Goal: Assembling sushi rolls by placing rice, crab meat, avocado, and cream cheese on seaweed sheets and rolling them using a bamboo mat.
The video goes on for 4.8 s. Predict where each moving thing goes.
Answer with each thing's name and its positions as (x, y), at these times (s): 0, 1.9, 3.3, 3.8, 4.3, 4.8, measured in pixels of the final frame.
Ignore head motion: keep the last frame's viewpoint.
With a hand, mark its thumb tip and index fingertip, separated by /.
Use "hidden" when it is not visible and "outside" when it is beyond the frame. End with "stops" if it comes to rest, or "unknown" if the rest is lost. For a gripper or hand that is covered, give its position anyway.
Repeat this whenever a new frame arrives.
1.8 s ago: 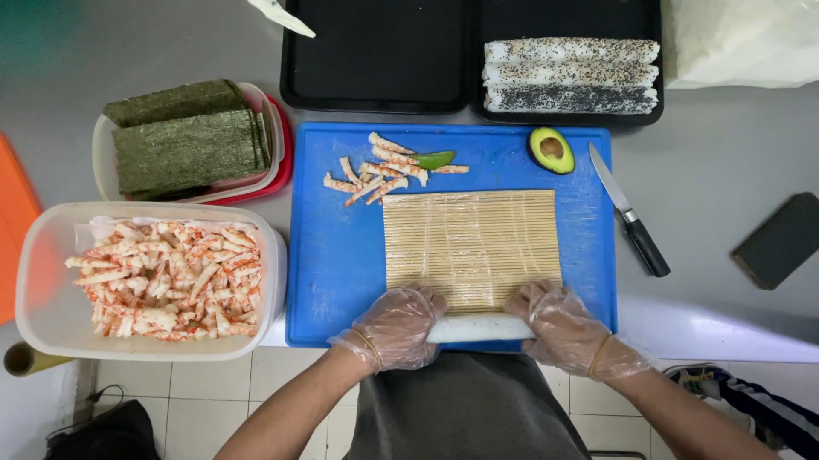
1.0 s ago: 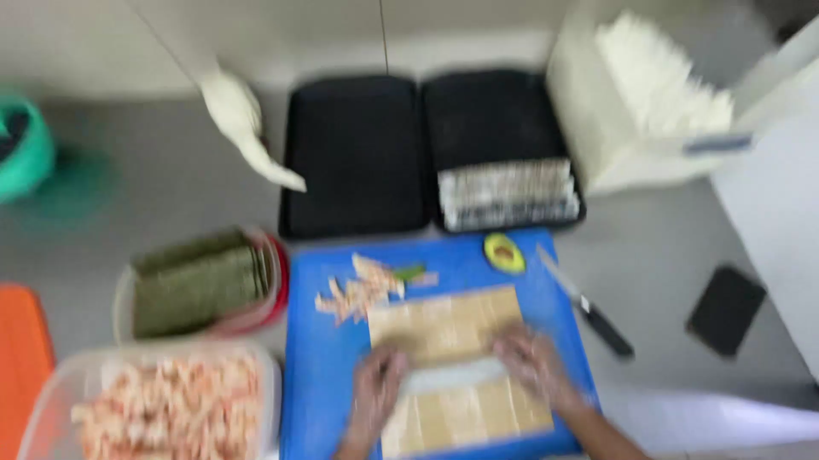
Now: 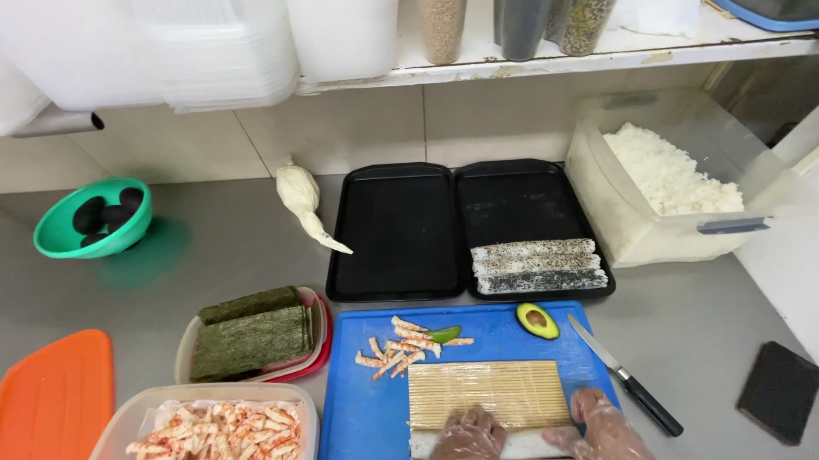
bamboo rolling mat: (489, 406) (496, 405) (511, 400) (508, 400) (508, 404) (493, 405)
white rice sushi roll: (499, 445) (502, 403) (509, 396) (510, 397) (509, 398) (497, 408)
sesame shaker with orange lid: (442, 26) (604, 350) (565, 451) (573, 397) (629, 354) (638, 311)
left hand: outside/(496, 430) outside/(461, 435) outside/(479, 435) outside/(479, 433) outside/(476, 436) outside/(438, 434)
right hand: (545, 431)/(577, 421) (595, 377)/(673, 321) outside/(559, 413) (578, 408)/(578, 347) (633, 371)/(675, 334) (697, 337)/(736, 344)

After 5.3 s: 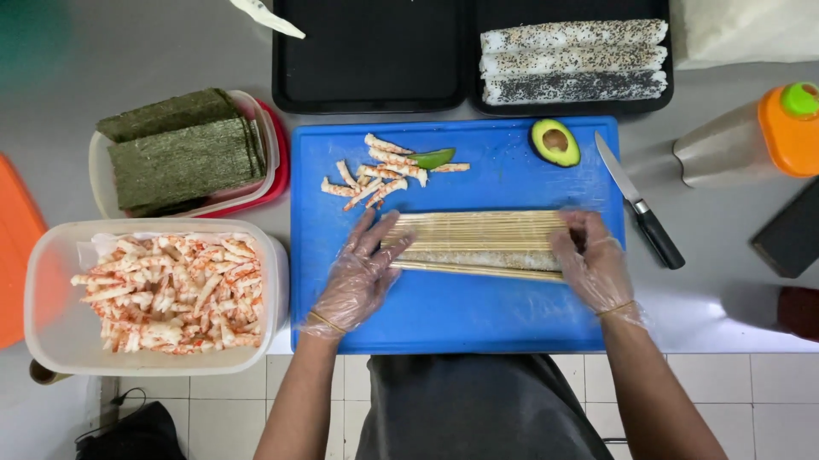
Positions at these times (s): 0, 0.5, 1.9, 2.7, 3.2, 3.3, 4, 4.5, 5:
bamboo rolling mat: (479, 243) (474, 276) (477, 260) stops
white rice sushi roll: (479, 259) hidden (480, 260) outside (568, 13) stops
left hand: (396, 269)/(411, 237) (401, 262)/(383, 236) (387, 291)/(366, 258) (366, 298)/(349, 285) (367, 293)/(348, 283) (368, 293)/(350, 282) (355, 292)/(339, 280) (347, 295)/(341, 291) (350, 295)/(345, 296)
right hand: (555, 237)/(563, 217) (522, 283)/(533, 239) (478, 274)/(466, 228) (583, 23)/outside (574, 8)/(570, 6) outside (220, 155)/(223, 115) (250, 158)/(244, 126) (241, 170)/(246, 127)

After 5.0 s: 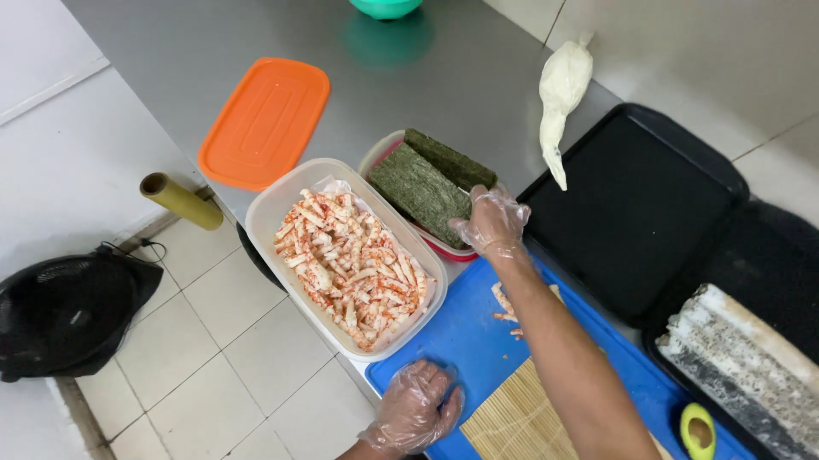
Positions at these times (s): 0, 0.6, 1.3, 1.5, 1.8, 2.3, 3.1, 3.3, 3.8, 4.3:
long nori sheet: (422, 193) (418, 190) (579, 409) (553, 438) (533, 454) (553, 450) (545, 451) stops
left hand: (461, 387)/(454, 382) (457, 387)/(451, 383) (493, 428)/(492, 392) (497, 435)/(493, 390) (503, 439)/(508, 403) (528, 452)/(531, 427) outside/(592, 438) outside/(593, 436) outside/(613, 448) outside/(615, 453)
right hand: (448, 224)/(477, 204) (466, 208)/(464, 203) outside outside outside outside outside outside outside outside

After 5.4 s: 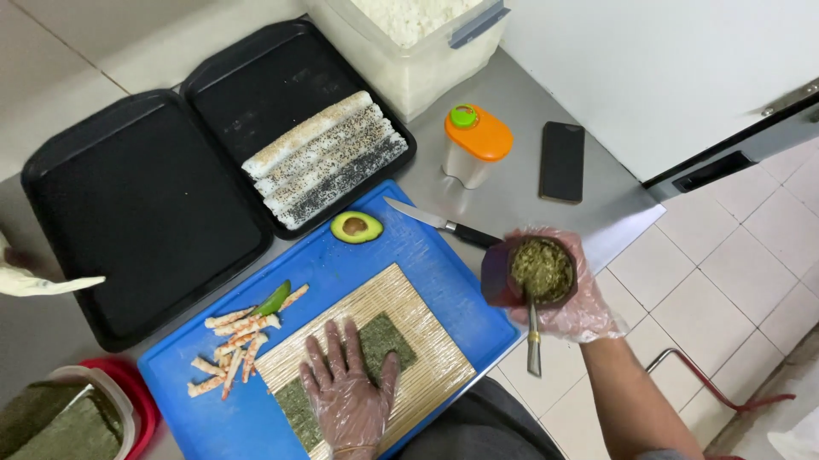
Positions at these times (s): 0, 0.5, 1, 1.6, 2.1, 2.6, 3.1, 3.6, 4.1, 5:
sesame shaker with orange lid: (475, 144) (475, 144) (475, 144) (475, 144) (475, 144) (475, 144) (475, 144) (478, 150) (297, 87) outside
dark red mate cup with metal straw: (530, 271) (518, 327) (505, 362) (535, 405) (542, 409) (590, 283) (640, 188) (634, 191) stops
right hand: (513, 318)/(537, 238) (536, 346)/(570, 254) (577, 281)/(600, 241) (559, 355)/(566, 308) (549, 349)/(537, 320) (571, 310)/(621, 229) (610, 189)/(670, 168) (466, 190)/(500, 144) (287, 174)/(291, 61) (234, 55)/(252, 74)

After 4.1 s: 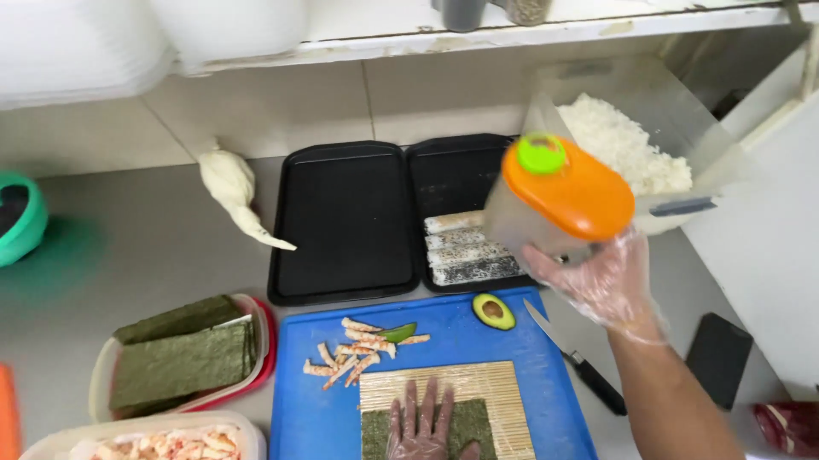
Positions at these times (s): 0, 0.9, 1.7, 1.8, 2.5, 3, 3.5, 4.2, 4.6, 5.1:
sesame shaker with orange lid: (557, 198) (367, 24) (367, 24) (367, 24) hidden hidden hidden hidden hidden hidden
small pinch of rice: hidden hidden hidden hidden (617, 144) (493, 408) (495, 453) stops
right hand: (525, 251)/(577, 185) (538, 165)/(531, 178) (598, 178)/(587, 175) (606, 190)/(592, 184) (605, 143)/(615, 133) (493, 409)/(483, 389) outside/(495, 453) (487, 426)/(520, 432) (488, 427)/(516, 424) (509, 458)/(515, 450)

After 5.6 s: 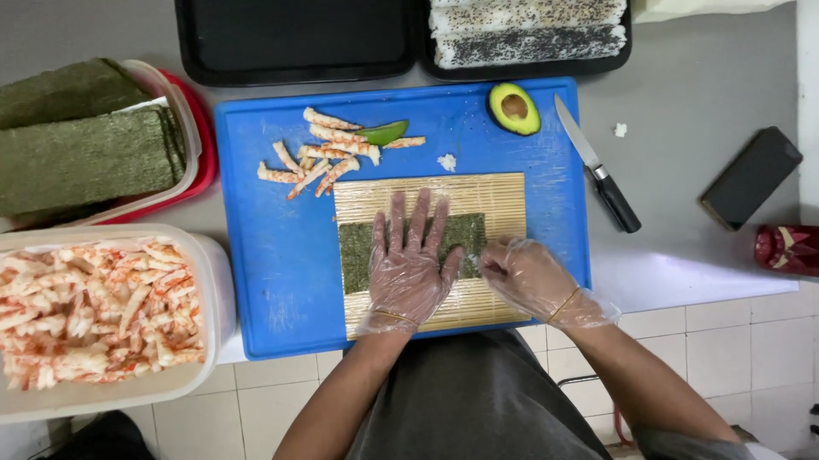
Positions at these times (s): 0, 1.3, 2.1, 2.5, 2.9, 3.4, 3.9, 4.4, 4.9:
small nori piece: hidden hidden (145, 156) (305, 142) (517, 191) (522, 244) (508, 243) (502, 244) (499, 240)
left hand: (462, 253)/(445, 200) (453, 257)/(421, 206) (177, 140)/(163, 153) (276, 174)/(275, 168) (448, 244)/(443, 223) (485, 273)/(478, 228) (488, 264)/(491, 216) (496, 271)/(490, 220) (507, 288)/(488, 221)
right hand: (486, 273)/(484, 267) (462, 152)/(454, 132) (477, 197)/(485, 205) (446, 207)/(434, 186) (522, 210)/(537, 204) (531, 245)/(546, 235) (517, 244)/(529, 232) (483, 256)/(498, 246) (481, 271)/(490, 243)

